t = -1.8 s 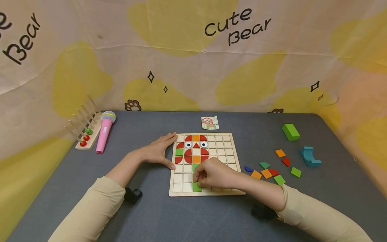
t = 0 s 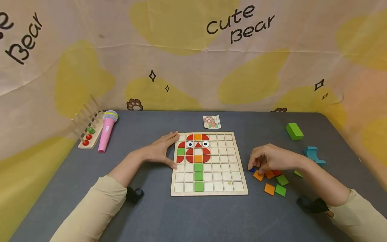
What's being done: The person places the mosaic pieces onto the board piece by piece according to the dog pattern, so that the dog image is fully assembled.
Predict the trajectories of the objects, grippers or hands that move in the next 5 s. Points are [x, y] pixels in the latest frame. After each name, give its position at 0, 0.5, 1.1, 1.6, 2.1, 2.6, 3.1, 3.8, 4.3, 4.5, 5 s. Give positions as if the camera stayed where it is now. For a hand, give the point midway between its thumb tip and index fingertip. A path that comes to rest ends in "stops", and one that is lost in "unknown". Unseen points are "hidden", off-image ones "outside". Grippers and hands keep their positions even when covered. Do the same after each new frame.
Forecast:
orange square tile: [258, 176] [258, 175] [259, 174] [247, 170] [224, 163] [209, 165] [207, 167] stops
right hand: [251, 173] [257, 179] [257, 177] [244, 171] [218, 163] [205, 163] [205, 164] [204, 166] [217, 163] [230, 168] [261, 175]

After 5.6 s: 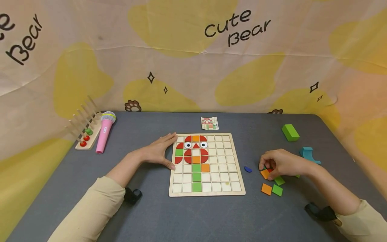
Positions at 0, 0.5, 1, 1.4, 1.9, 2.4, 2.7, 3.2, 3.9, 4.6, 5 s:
orange square tile: [265, 173] [265, 173] [256, 172] [245, 170] [223, 172] [206, 175] stops
right hand: [263, 177] [263, 176] [251, 173] [241, 170] [220, 171] [205, 173] [204, 175] [203, 175] [215, 161] [255, 180] [263, 190]

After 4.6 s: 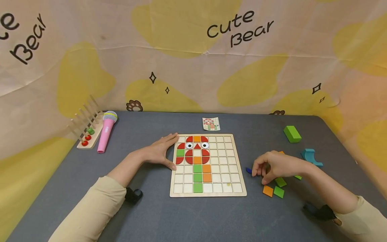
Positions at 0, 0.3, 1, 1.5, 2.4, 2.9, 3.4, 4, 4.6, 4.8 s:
orange square tile: [268, 191] [268, 191] [265, 189] [259, 184] [224, 164] [216, 165] [215, 169] stops
right hand: [256, 181] [264, 191] [263, 191] [258, 185] [220, 164] [213, 162] [213, 167] [213, 167] [238, 148] [253, 145]

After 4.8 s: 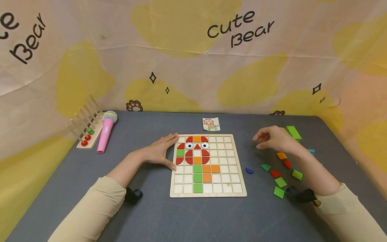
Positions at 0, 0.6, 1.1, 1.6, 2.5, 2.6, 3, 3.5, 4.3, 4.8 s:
orange square tile: [281, 155] [278, 155] [276, 153] [265, 148] [232, 163] [231, 164] [224, 170] [218, 177] stops
right hand: [253, 145] [272, 156] [272, 156] [262, 150] [230, 161] [228, 162] [221, 169] [215, 175] [214, 177] [229, 158]

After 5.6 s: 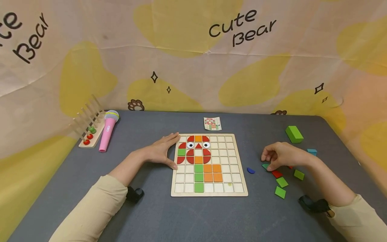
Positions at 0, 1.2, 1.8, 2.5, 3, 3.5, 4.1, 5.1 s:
dark green quarter-circle tile: [266, 166] [258, 157] [240, 161] [226, 167] stops
right hand: [263, 166] [256, 159] [239, 162] [222, 166] [222, 168] [222, 168] [248, 158] [281, 184]

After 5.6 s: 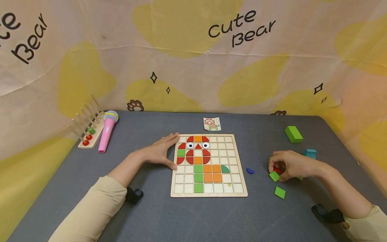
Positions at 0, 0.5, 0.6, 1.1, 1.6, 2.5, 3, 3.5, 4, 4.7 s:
light green square tile: [275, 176] [268, 175] [263, 172] [243, 171] [230, 175] [227, 178] stops
right hand: [274, 179] [267, 174] [261, 172] [241, 171] [229, 174] [226, 176] [226, 176] [252, 172] [275, 189] [279, 195]

